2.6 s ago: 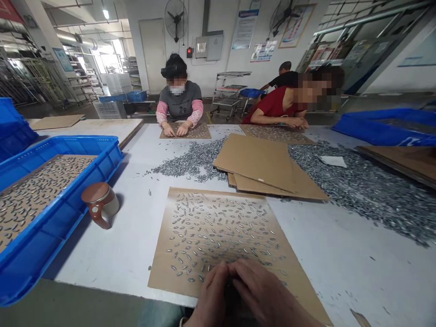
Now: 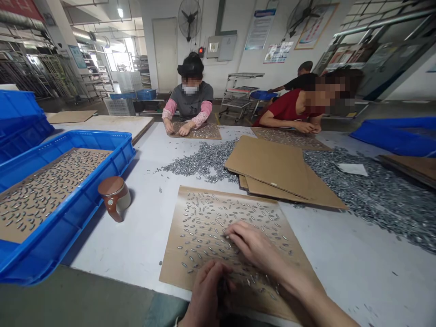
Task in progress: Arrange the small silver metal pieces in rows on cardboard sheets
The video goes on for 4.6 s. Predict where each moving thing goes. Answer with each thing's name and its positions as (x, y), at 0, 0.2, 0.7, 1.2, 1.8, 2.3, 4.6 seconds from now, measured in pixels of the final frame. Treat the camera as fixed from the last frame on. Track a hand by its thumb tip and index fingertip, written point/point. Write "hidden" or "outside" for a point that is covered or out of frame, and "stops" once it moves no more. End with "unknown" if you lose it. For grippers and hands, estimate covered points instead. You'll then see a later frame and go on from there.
handful of small silver metal pieces: (222, 289) (221, 293) (222, 291) (214, 312) outside (170, 325) (180, 313)
left hand: (224, 260)/(229, 273) (221, 264)/(226, 277) (215, 258)/(228, 272) (209, 278)/(220, 296) (182, 308)/(193, 314) (172, 289)/(185, 299) (174, 281)/(191, 297)
right hand: (229, 236)/(226, 243) (224, 226)/(218, 225) (224, 240)/(224, 249) (221, 288)/(219, 302) (193, 240)/(192, 246) (191, 239)/(186, 243) (189, 277)/(191, 289)

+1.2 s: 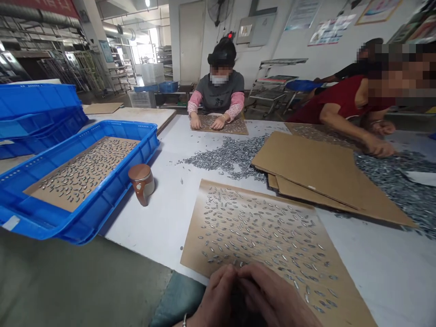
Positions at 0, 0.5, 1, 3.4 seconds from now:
handful of small silver metal pieces: (236, 298) (200, 313) (192, 299) (202, 291)
left hand: (233, 266)/(242, 285) (204, 287)/(213, 295) (195, 270)/(206, 280) (198, 262)/(212, 280)
right hand: (244, 278)/(241, 290) (215, 230)/(213, 236) (212, 229)/(206, 232) (211, 262)/(212, 273)

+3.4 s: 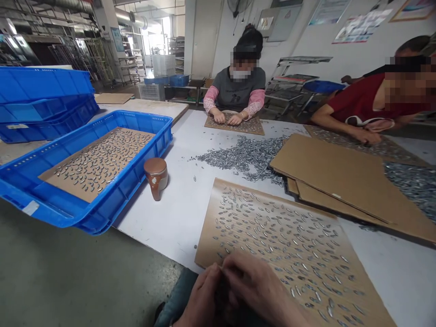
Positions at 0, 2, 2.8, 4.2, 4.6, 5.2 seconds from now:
handful of small silver metal pieces: (222, 292) (221, 311) (209, 309) hidden (193, 287) (192, 295)
left hand: (219, 263)/(231, 281) (224, 276)/(226, 295) (218, 278)/(219, 290) unknown
right hand: (229, 263)/(230, 274) (231, 287)/(228, 298) (229, 254)/(229, 263) unknown

